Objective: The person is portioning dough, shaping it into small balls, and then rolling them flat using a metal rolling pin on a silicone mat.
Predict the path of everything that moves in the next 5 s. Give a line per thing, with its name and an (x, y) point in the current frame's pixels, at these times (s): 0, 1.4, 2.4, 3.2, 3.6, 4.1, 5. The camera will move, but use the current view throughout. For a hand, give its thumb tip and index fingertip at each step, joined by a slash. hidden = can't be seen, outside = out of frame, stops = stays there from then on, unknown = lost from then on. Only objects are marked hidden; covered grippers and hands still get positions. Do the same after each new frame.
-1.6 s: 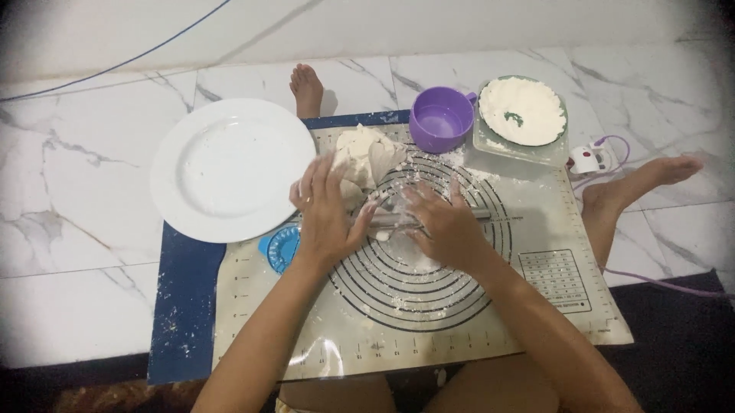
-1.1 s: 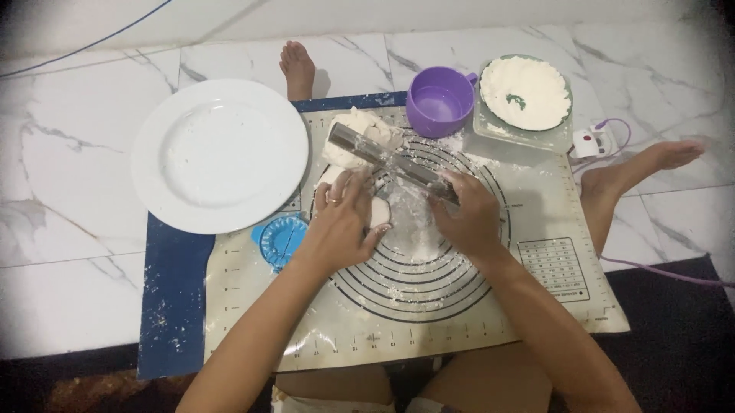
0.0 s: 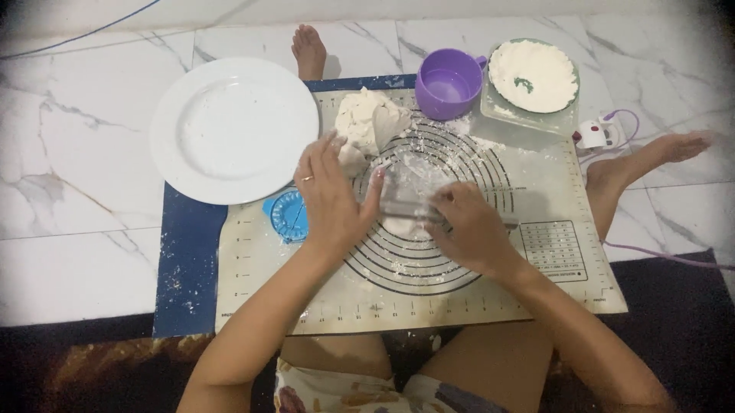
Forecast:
left hand: (380, 169)/(346, 138) (387, 154)/(345, 112) (389, 149)/(346, 105) (390, 169)/(339, 131) (394, 157)/(339, 113) (396, 170)/(335, 140) (392, 175)/(345, 138)
right hand: (425, 218)/(430, 202) (420, 208)/(419, 170) (420, 182)/(424, 158) (419, 199)/(426, 172) (415, 184)/(428, 157) (419, 195)/(430, 163) (420, 190)/(435, 159)

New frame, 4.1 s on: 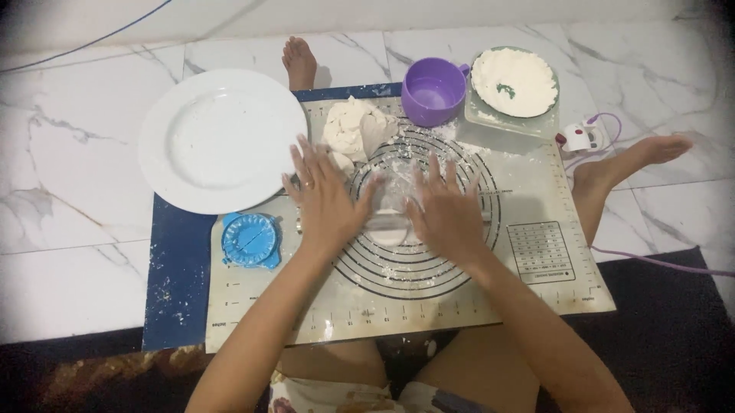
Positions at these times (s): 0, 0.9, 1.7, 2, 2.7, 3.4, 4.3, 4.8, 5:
left hand: (382, 173)/(322, 145) (379, 178)/(332, 142) (389, 220)/(347, 171) (387, 172)/(349, 125) (385, 182)/(345, 137) (387, 209)/(344, 166) (380, 188)/(345, 152) (384, 179)/(342, 146) (385, 209)/(345, 173)
right hand: (406, 197)/(417, 165) (407, 192)/(421, 161) (415, 228)/(424, 193) (403, 184)/(415, 149) (403, 194)/(415, 156) (412, 222)/(421, 185) (405, 214)/(419, 173) (406, 195)/(419, 162) (414, 223)/(427, 188)

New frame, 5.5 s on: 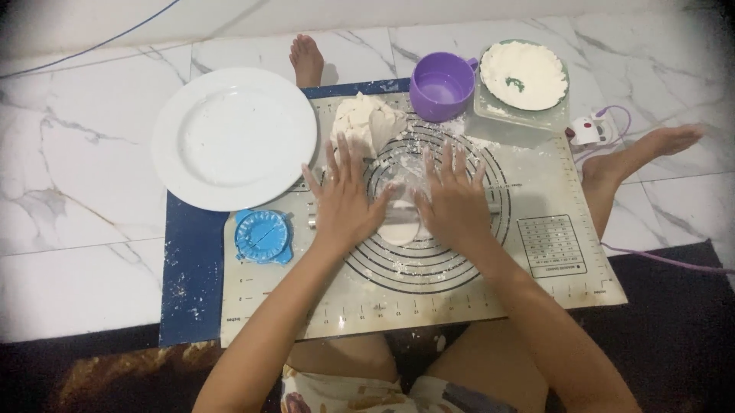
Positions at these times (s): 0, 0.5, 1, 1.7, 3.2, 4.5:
metal rolling pin: (403, 215) (404, 230) (403, 233) (402, 225) (403, 228) (400, 214)
left hand: (392, 180)/(356, 142) (397, 211)/(352, 170) (402, 222)/(356, 175) (399, 207)/(358, 161) (402, 216)/(366, 165) (401, 194)/(368, 146)
right hand: (413, 184)/(429, 155) (427, 213)/(434, 185) (425, 222)/(437, 188) (416, 210)/(434, 179) (415, 215)/(430, 180) (413, 187)/(426, 152)

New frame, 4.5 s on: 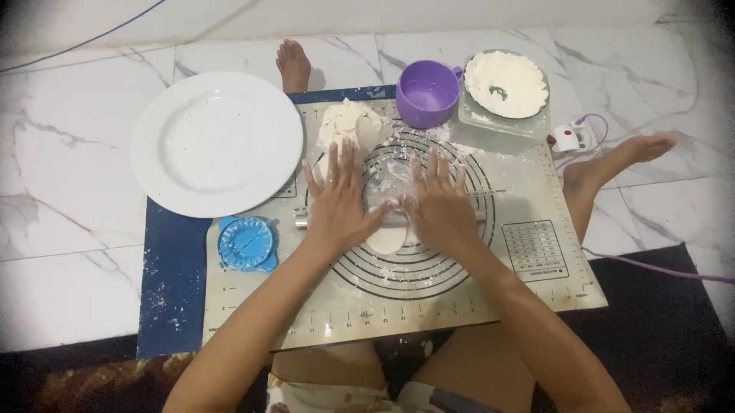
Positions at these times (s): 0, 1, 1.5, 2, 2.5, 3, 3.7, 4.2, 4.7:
metal rolling pin: (390, 219) (391, 244) (394, 223) (399, 235) (475, 179) (482, 180) stops
left hand: (391, 199)/(358, 151) (399, 252)/(355, 191) (396, 204)/(356, 156) (368, 188)/(373, 174) (403, 255)/(391, 199) (399, 250)/(393, 191) (388, 224)/(382, 180) (391, 231)/(386, 188) (393, 230)/(388, 201)
right hand: (403, 191)/(416, 157) (404, 252)/(413, 209) (405, 207)/(410, 171) (417, 247)/(426, 228) (497, 204)/(510, 190) (491, 201)/(514, 176) (451, 202)/(449, 194) (446, 213)/(439, 207) (437, 224)/(429, 222)

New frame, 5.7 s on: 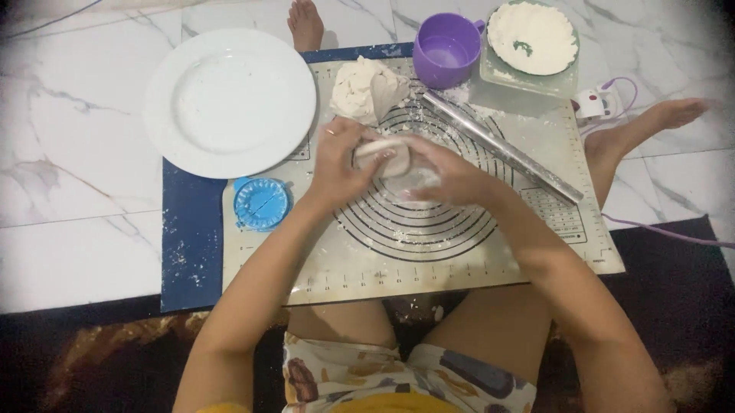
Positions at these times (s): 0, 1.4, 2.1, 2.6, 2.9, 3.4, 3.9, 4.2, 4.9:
flattened dough disc: (384, 157) (418, 105) (411, 120) (399, 143) (389, 151) (385, 149) (383, 151) (387, 152) (388, 155)
blue dumpling mold: (261, 203) (304, 211) (393, 155) (386, 159) (376, 138) (383, 147) stops
left hand: (390, 152)/(378, 141) (312, 217)/(280, 190) (368, 127)/(383, 123) (357, 128)/(380, 124) (355, 138)/(377, 129) (374, 142)/(381, 124) (375, 142)/(377, 130) (369, 133)/(377, 133) (370, 135)/(375, 136)
right hand: (393, 197)/(384, 144) (444, 101)/(430, 89) (445, 107)/(417, 95) (405, 135)/(400, 123) (392, 149)/(387, 131) (388, 143)/(391, 119) (385, 151)/(403, 122) (389, 142)/(402, 122) (393, 137)/(396, 127)

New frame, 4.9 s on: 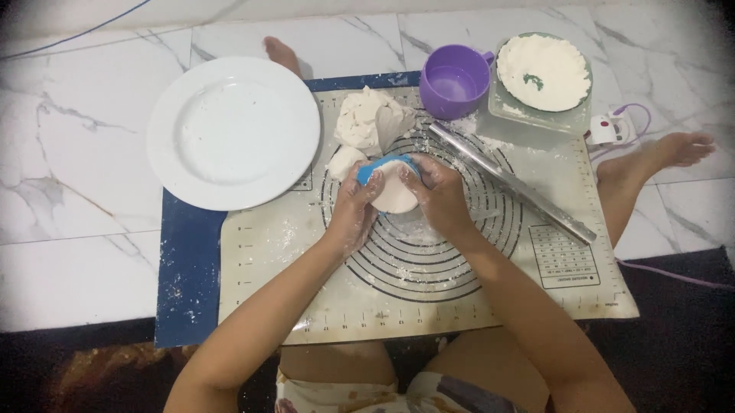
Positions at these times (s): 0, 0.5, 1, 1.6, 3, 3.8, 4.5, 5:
flattened dough disc: (394, 187) (395, 183) (404, 183) (405, 181) (426, 212) (424, 209) (383, 169) (385, 167)
blue dumpling mold: (389, 176) (386, 180) (390, 181) (393, 178) (427, 211) (428, 205) (374, 168) (375, 165)
left hand: (377, 168)/(381, 168) (354, 168)/(377, 159) (373, 191)/(393, 170) (401, 195)/(402, 164) (427, 223)/(417, 203) (427, 218)/(415, 200) (361, 163)/(373, 154) (384, 168)/(376, 159)
right hand: (400, 172)/(403, 159) (413, 164)/(406, 158) (393, 182)/(404, 156) (430, 162)/(413, 151) (454, 172)/(442, 192) (427, 188)/(435, 175) (391, 164)/(385, 143) (391, 168)/(386, 145)

